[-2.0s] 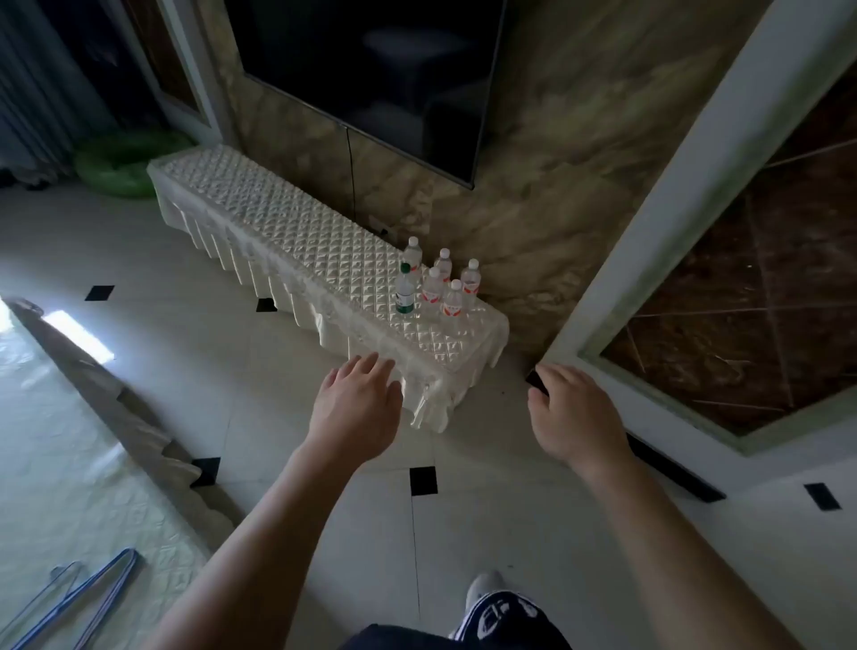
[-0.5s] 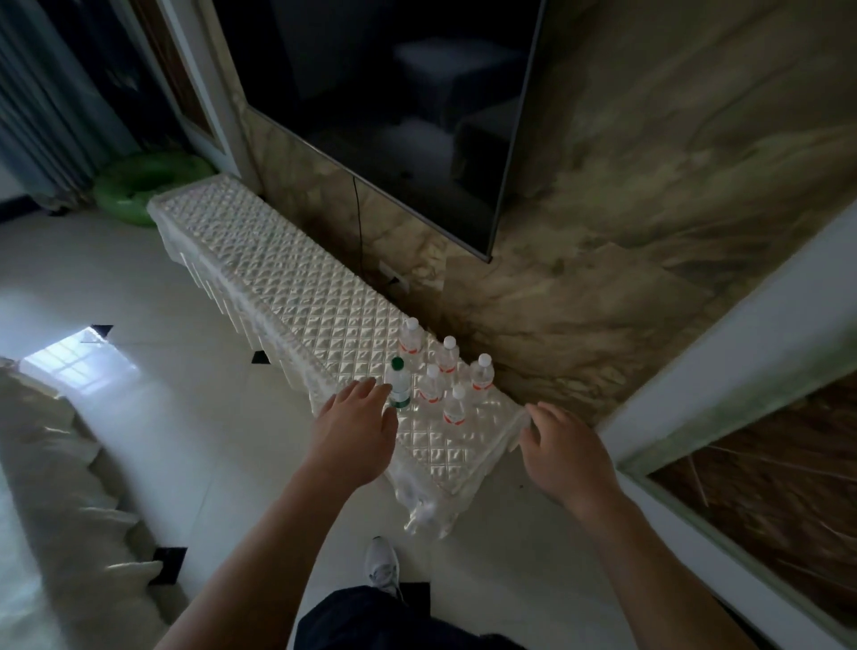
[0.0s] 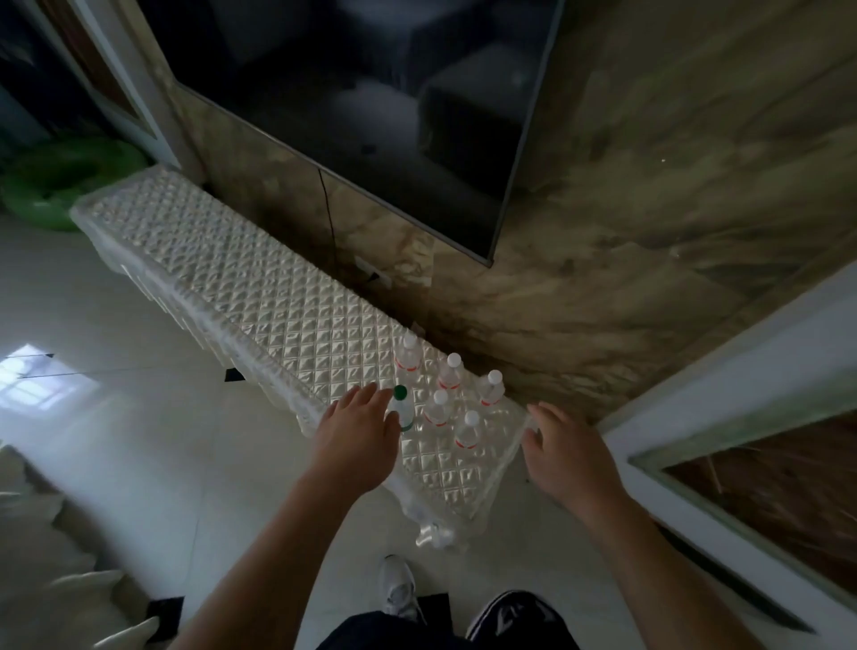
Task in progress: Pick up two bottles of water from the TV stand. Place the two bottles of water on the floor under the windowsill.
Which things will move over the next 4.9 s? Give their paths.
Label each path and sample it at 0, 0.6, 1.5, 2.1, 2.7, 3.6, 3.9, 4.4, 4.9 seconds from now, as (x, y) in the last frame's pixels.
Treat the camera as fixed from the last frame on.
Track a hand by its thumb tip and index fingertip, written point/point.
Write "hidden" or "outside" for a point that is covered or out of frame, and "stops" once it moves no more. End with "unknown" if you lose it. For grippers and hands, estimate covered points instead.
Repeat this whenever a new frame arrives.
green-capped water bottle: (402, 409) (402, 409) (402, 409) (399, 405) (386, 382) (383, 325) (362, 322) (223, 340) outside
white-capped water bottle: (467, 432) (467, 432) (467, 432) (468, 429) (480, 395) (529, 326) (517, 313) (373, 312) (159, 298)
left hand: (395, 407)/(391, 383) (410, 383)/(400, 366) (414, 413)/(388, 394) (415, 407)/(394, 393) (404, 387)/(383, 366) (413, 327)/(374, 293) (393, 321)/(352, 290) (248, 338)/(201, 305) (12, 337)/outside
right hand: (531, 426)/(532, 419) (513, 393)/(510, 380) (473, 441)/(472, 407) (465, 443)/(467, 410) (472, 412)/(480, 374) (515, 348)/(527, 290) (510, 336)/(520, 290) (364, 340)/(369, 297) (133, 326)/(157, 273)

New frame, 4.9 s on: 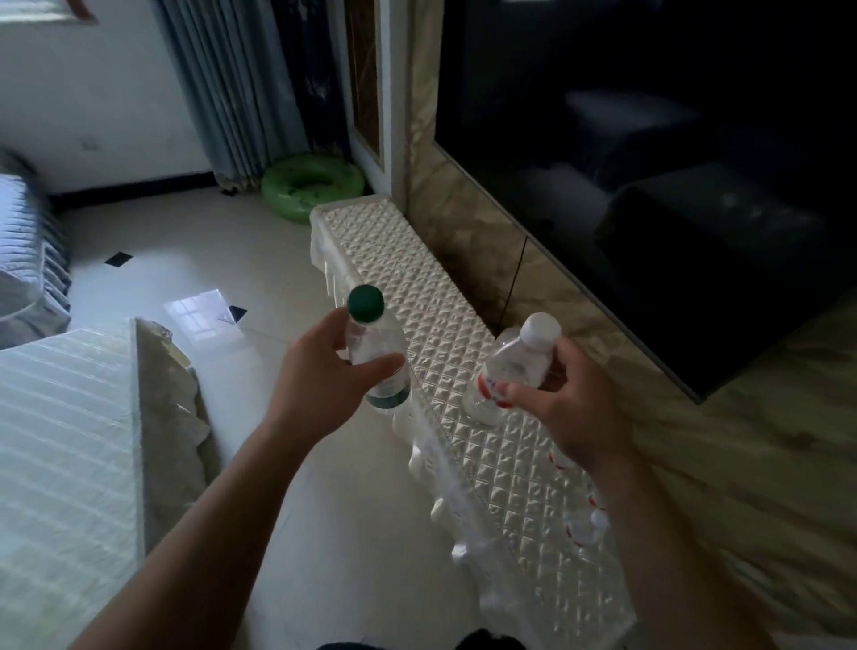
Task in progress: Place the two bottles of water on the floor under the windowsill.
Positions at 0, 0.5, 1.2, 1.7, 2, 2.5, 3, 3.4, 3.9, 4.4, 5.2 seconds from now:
green-capped water bottle: (379, 350) (286, 267) (235, 168) (173, 116) (163, 96) (146, 49) (99, 36) (63, 19) (46, 1) outside outside
white-capped water bottle: (512, 370) (384, 267) (309, 154) (238, 108) (224, 93) (202, 50) (153, 35) (118, 23) (97, 5) outside (6, 8)
left hand: (401, 360)/(378, 320) (305, 274)/(284, 246) (248, 170)/(227, 149) (185, 121)/(169, 101) (174, 99)/(159, 82) (156, 54)/(138, 37) (108, 39)/(93, 29) (72, 18)/(58, 15) (56, 4)/outside (14, 2)/outside outside
right hand: (493, 390)/(516, 347) (374, 283)/(386, 252) (301, 166)/(309, 148) (230, 116)/(244, 106) (219, 101)/(229, 91) (197, 57)/(205, 49) (152, 44)/(155, 32) (118, 33)/(120, 20) (94, 10)/(97, 3) outside (3, 11)/(7, 6)

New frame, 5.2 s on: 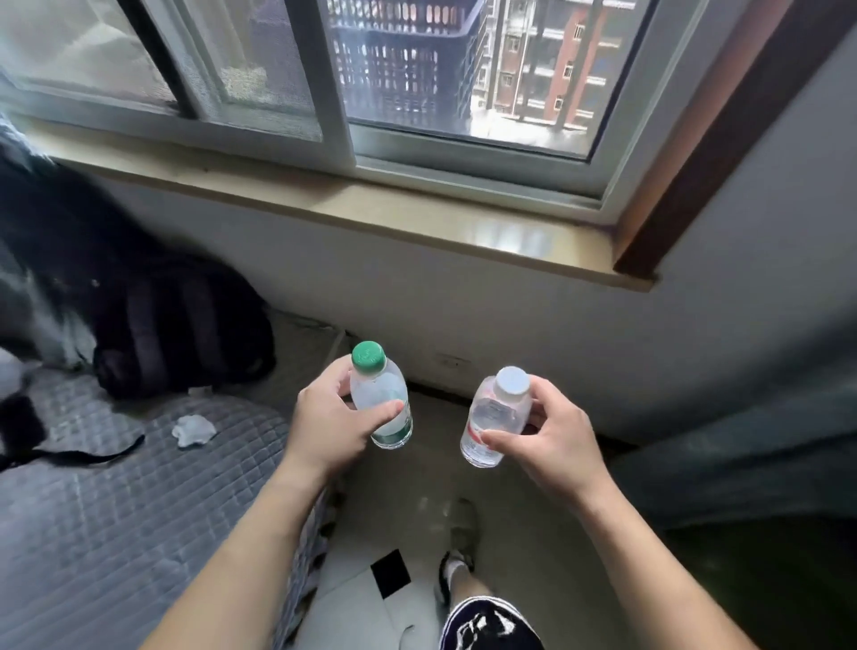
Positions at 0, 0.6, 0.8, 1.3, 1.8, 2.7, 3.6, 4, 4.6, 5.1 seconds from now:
green-capped water bottle: (382, 397) (381, 346) (384, 362) (396, 386) (395, 394) (395, 399) hidden hidden hidden hidden
white-capped water bottle: (495, 417) (435, 357) (427, 372) (425, 399) (419, 407) stops
left hand: (401, 407)/(382, 367) (392, 356)/(379, 334) (394, 371)/(385, 353) (403, 391)/(396, 377) (403, 402)/(396, 388) (404, 405)/(395, 388) (377, 337)/(367, 317) (350, 274)/(348, 259) (376, 226)/(374, 210) (385, 221)/(388, 200)
right hand: (481, 437)/(500, 387) (426, 370)/(436, 344) (416, 386)/(428, 367) (416, 405)/(425, 390) (409, 414)/(420, 398) (410, 416)/(422, 396) (415, 348)/(426, 334) (417, 282)/(426, 265) (462, 232)/(469, 240) (489, 233)/(496, 241)

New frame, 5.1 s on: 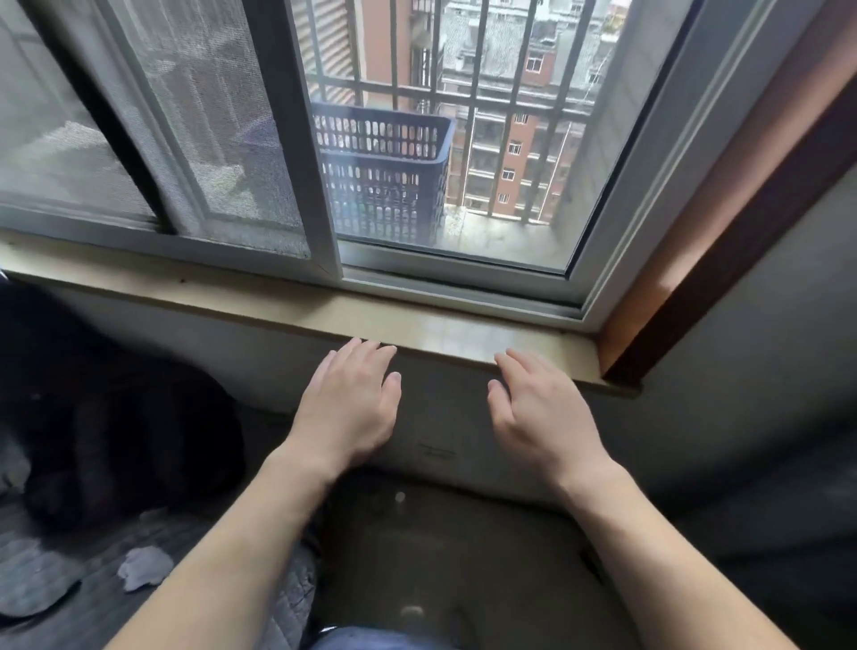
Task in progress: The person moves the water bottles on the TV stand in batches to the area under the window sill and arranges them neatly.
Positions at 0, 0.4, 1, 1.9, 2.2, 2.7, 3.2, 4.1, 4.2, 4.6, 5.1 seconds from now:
left hand: (394, 371)/(392, 343) (393, 401)/(402, 368) (556, 553)/(567, 503) unknown
right hand: (500, 383)/(504, 384) (485, 448)/(498, 438) outside unknown

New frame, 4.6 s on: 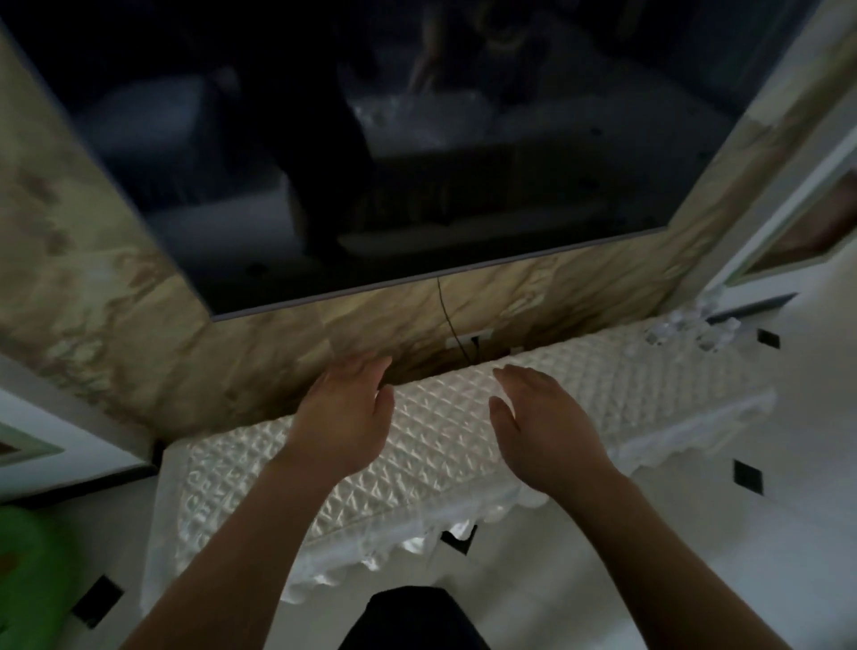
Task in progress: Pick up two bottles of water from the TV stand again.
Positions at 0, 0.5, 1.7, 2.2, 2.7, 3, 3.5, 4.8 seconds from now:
left hand: (390, 384)/(385, 354) (637, 359)/(613, 334) (741, 259)/(713, 249) (782, 237)/(752, 228) (835, 234)/(799, 231) (808, 251)/(773, 250) (728, 294)/(696, 291) (671, 318)/(652, 323)
right hand: (494, 395)/(497, 363) (747, 372)/(727, 346) (814, 253)/(794, 251) (838, 217)/(811, 212) outside/(835, 204) (838, 232)/(822, 237) (766, 274)/(746, 269) (706, 307)/(700, 293)

